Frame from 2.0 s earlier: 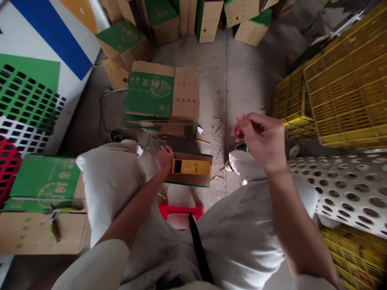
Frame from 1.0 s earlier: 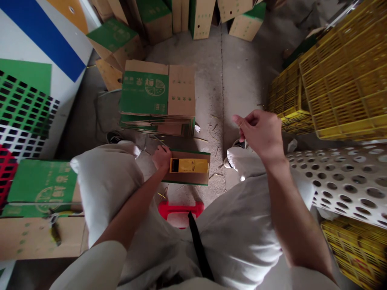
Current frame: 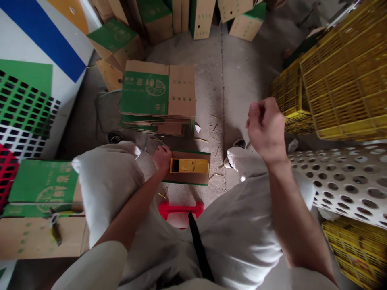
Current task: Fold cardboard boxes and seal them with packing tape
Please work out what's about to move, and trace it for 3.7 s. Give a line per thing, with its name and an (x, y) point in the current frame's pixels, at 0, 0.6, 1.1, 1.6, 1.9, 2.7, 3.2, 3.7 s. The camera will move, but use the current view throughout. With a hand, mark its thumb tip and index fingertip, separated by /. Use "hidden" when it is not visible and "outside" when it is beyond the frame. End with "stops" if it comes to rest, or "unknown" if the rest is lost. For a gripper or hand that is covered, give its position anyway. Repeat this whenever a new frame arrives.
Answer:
yellow packing tape dispenser: (189, 166) (189, 166) (185, 166) (187, 165) (193, 166) (236, 171) (242, 171) (242, 172)
right hand: (246, 105)/(241, 111) (250, 108)/(261, 93) (188, 175)/(186, 155) (193, 168)/(191, 160) (196, 172)/(198, 160) (240, 176)/(241, 168) (244, 178)/(247, 171) (245, 178)/(247, 172)

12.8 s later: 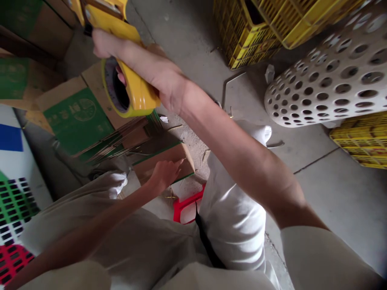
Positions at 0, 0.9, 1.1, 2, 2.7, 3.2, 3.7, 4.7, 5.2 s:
yellow packing tape dispenser: (121, 60) (126, 57) (125, 58) (112, 70) (123, 66) (118, 71) (120, 73) (122, 76) (123, 77)
left hand: (180, 168)/(182, 159) (173, 175)/(173, 162) (167, 179)/(169, 165) (160, 176)/(163, 170) (175, 173)/(178, 161) (169, 174)/(172, 164) (174, 174)/(176, 163) (168, 175)/(172, 164) (168, 175)/(172, 163)
right hand: (85, 25)/(107, 54) (89, 38)/(118, 61) (97, 44)/(112, 57) (101, 75)/(113, 76) (104, 66)/(110, 67) (106, 76)/(110, 74) (108, 80)/(111, 79) (109, 82)/(112, 81) (115, 86)/(116, 83)

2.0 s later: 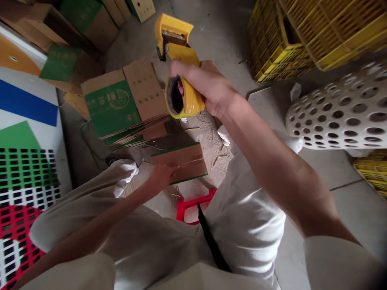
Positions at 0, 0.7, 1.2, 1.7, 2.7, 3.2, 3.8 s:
yellow packing tape dispenser: (179, 71) (186, 68) (182, 72) (183, 74) (182, 76) (182, 77) (177, 80)
left hand: (176, 171)/(178, 167) (190, 172)/(194, 161) (184, 172)/(188, 163) (189, 172)/(192, 163) (184, 172)/(187, 163) (183, 173)/(188, 162) (188, 174)/(193, 163)
right hand: (170, 73)/(176, 75) (174, 67)/(176, 68) (171, 75)/(175, 74) (172, 78)/(174, 77) (170, 80)/(173, 79) (174, 83)/(175, 81) (166, 85)/(169, 83)

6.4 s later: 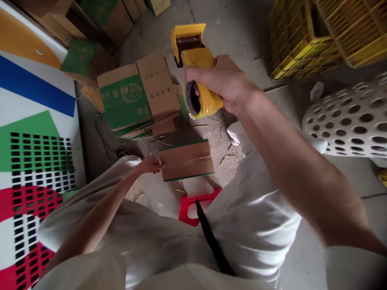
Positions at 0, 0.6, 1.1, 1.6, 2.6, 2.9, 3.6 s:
left hand: (167, 167)/(158, 169) (167, 166)/(161, 168) (169, 162)/(162, 162) unknown

